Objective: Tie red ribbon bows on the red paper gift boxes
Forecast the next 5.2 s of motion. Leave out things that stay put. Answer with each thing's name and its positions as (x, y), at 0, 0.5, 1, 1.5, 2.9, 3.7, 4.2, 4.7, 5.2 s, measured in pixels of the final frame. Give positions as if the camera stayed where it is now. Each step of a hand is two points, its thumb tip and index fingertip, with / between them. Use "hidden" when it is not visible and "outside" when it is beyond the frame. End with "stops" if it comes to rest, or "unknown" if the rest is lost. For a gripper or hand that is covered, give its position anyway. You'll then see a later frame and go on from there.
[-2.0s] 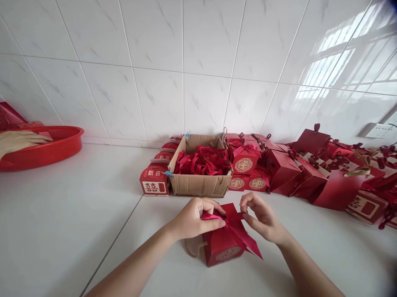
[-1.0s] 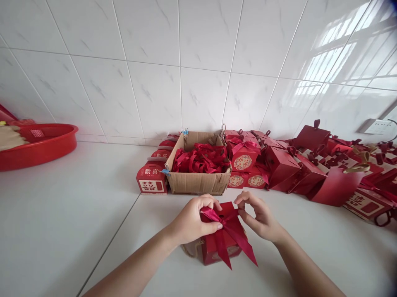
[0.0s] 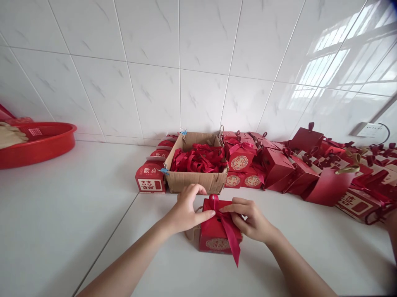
red gift box with round gold emblem: (218, 230) (217, 230) (218, 231) (218, 231) (210, 231) (210, 231) (210, 229) stops
red satin ribbon: (219, 214) (217, 215) (218, 216) (218, 215) (211, 212) (215, 216) (213, 218) (214, 214) (209, 212)
left hand: (212, 212)/(206, 198) (211, 215)/(197, 221) (200, 219)/(192, 220) (196, 217)/(202, 209) (211, 204)/(209, 204) (217, 214)/(198, 212) (216, 216)/(205, 215) (215, 213)/(206, 212) (195, 201)/(182, 217)
right hand: (234, 214)/(220, 215) (234, 215)/(217, 216) (232, 216)/(217, 217) (233, 213)/(222, 217) (231, 217)/(217, 212) (228, 211)/(223, 206) (232, 209)/(230, 206) (234, 206)/(236, 207) (223, 199)/(222, 204)

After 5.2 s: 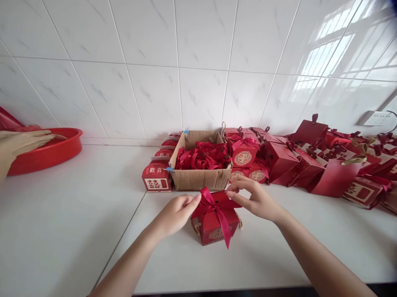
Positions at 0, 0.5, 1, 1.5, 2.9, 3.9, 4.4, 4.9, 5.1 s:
red gift box with round gold emblem: (216, 220) (216, 224) (216, 223) (217, 222) (218, 219) (307, 126) (277, 135) stops
red satin ribbon: (215, 206) (213, 207) (213, 206) (214, 205) (217, 203) (323, 111) (302, 122) (287, 129) (288, 128)
left hand: (202, 196)/(190, 213) (206, 204)/(197, 218) (205, 206)/(197, 217) (203, 208)/(195, 217) (199, 182)/(197, 185) (196, 194)/(194, 189) (200, 201)/(199, 194) stops
right hand: (228, 193)/(228, 198) (217, 206)/(219, 210) (222, 208)/(221, 211) (222, 207)/(221, 210) (242, 224)/(236, 194) (315, 122)/(335, 123) (285, 130)/(293, 136) (268, 135)/(294, 136) (267, 136)/(294, 135)

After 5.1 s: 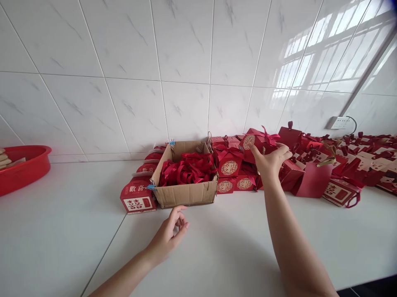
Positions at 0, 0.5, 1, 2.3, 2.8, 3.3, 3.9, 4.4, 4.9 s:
red gift box with round gold emblem: (258, 147) (257, 149) (247, 153) (240, 169) stops
red satin ribbon: (267, 138) (263, 136) (250, 137) (246, 152) stops
red gift box with double-happiness label: (138, 196) (138, 196) (138, 196) (138, 196) (138, 196) (138, 196) (140, 201) (137, 204) (134, 208)
left hand: (188, 221)/(187, 211) (189, 224)/(188, 214) (190, 223)/(189, 213) (187, 227)/(189, 214) (188, 227)/(189, 214) (186, 226)/(189, 215) (130, 190)/(122, 187) (128, 198)/(133, 187) (123, 196)/(128, 183)
right hand: (250, 147)/(274, 144) (247, 149)/(271, 140) (239, 153)/(259, 141) (243, 176)/(242, 179) (228, 189)/(229, 188) (225, 188)/(224, 184) (230, 193)/(226, 189) (222, 187)/(222, 191) (203, 190)/(197, 190)

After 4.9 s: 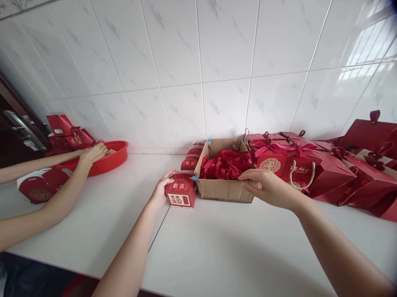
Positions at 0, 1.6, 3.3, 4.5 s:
red gift box with double-happiness label: (181, 191) (200, 224) (229, 229) (230, 228)
red satin ribbon: hidden hidden (287, 208) (292, 214)
left hand: (174, 179)/(176, 170) (193, 198)/(199, 203) (216, 202)/(220, 211) (222, 200)/(226, 203)

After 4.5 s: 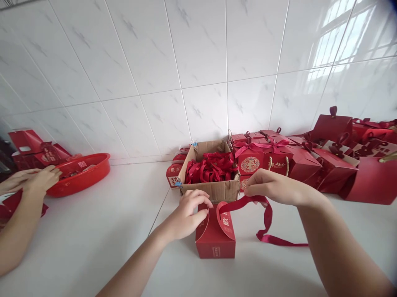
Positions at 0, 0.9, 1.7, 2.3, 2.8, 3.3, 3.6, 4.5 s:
red gift box with double-happiness label: (215, 232) (217, 231) (218, 229) (214, 229) (215, 231) (215, 234) (215, 233) (226, 232)
red satin ribbon: (267, 210) (247, 220) (267, 187) (240, 213) (225, 229) (222, 237) (219, 233) (181, 194)
left hand: (206, 204)/(210, 207) (214, 200)/(211, 207) (207, 223)/(190, 223) (196, 214)/(185, 224) (194, 212)/(189, 225) (198, 217)/(193, 232) (196, 203)/(194, 222) (125, 150)/(133, 155)
right hand: (247, 191)/(264, 202) (236, 202)/(240, 204) (315, 145)/(307, 162) unknown

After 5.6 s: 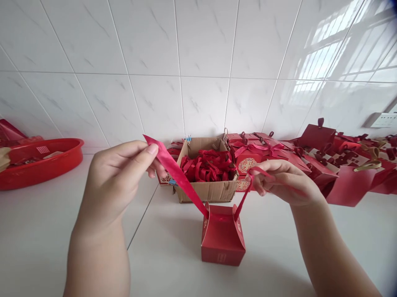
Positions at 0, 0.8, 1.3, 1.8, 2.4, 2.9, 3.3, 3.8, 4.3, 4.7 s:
red satin ribbon: (194, 196) (210, 187) (214, 189) (213, 181) (211, 181) (212, 179) (235, 178) (242, 172) (244, 169) (246, 181)
left hand: (155, 151)/(163, 164) (199, 134)/(199, 136) (211, 138)/(207, 139) (208, 139)/(205, 138) (207, 137)/(206, 138) (207, 137)/(207, 138) (243, 158)/(246, 153) (242, 160)/(238, 131) (246, 158)/(239, 154) (231, 178)/(234, 186)
right hand: (264, 177)/(255, 172) (266, 154)/(271, 134) (276, 149)/(279, 140) (268, 148)/(277, 138) (263, 149)/(272, 141) (267, 149)/(276, 141) (251, 155)/(247, 153) (251, 157)/(245, 162) (248, 156)/(244, 158) (248, 169)/(238, 176)

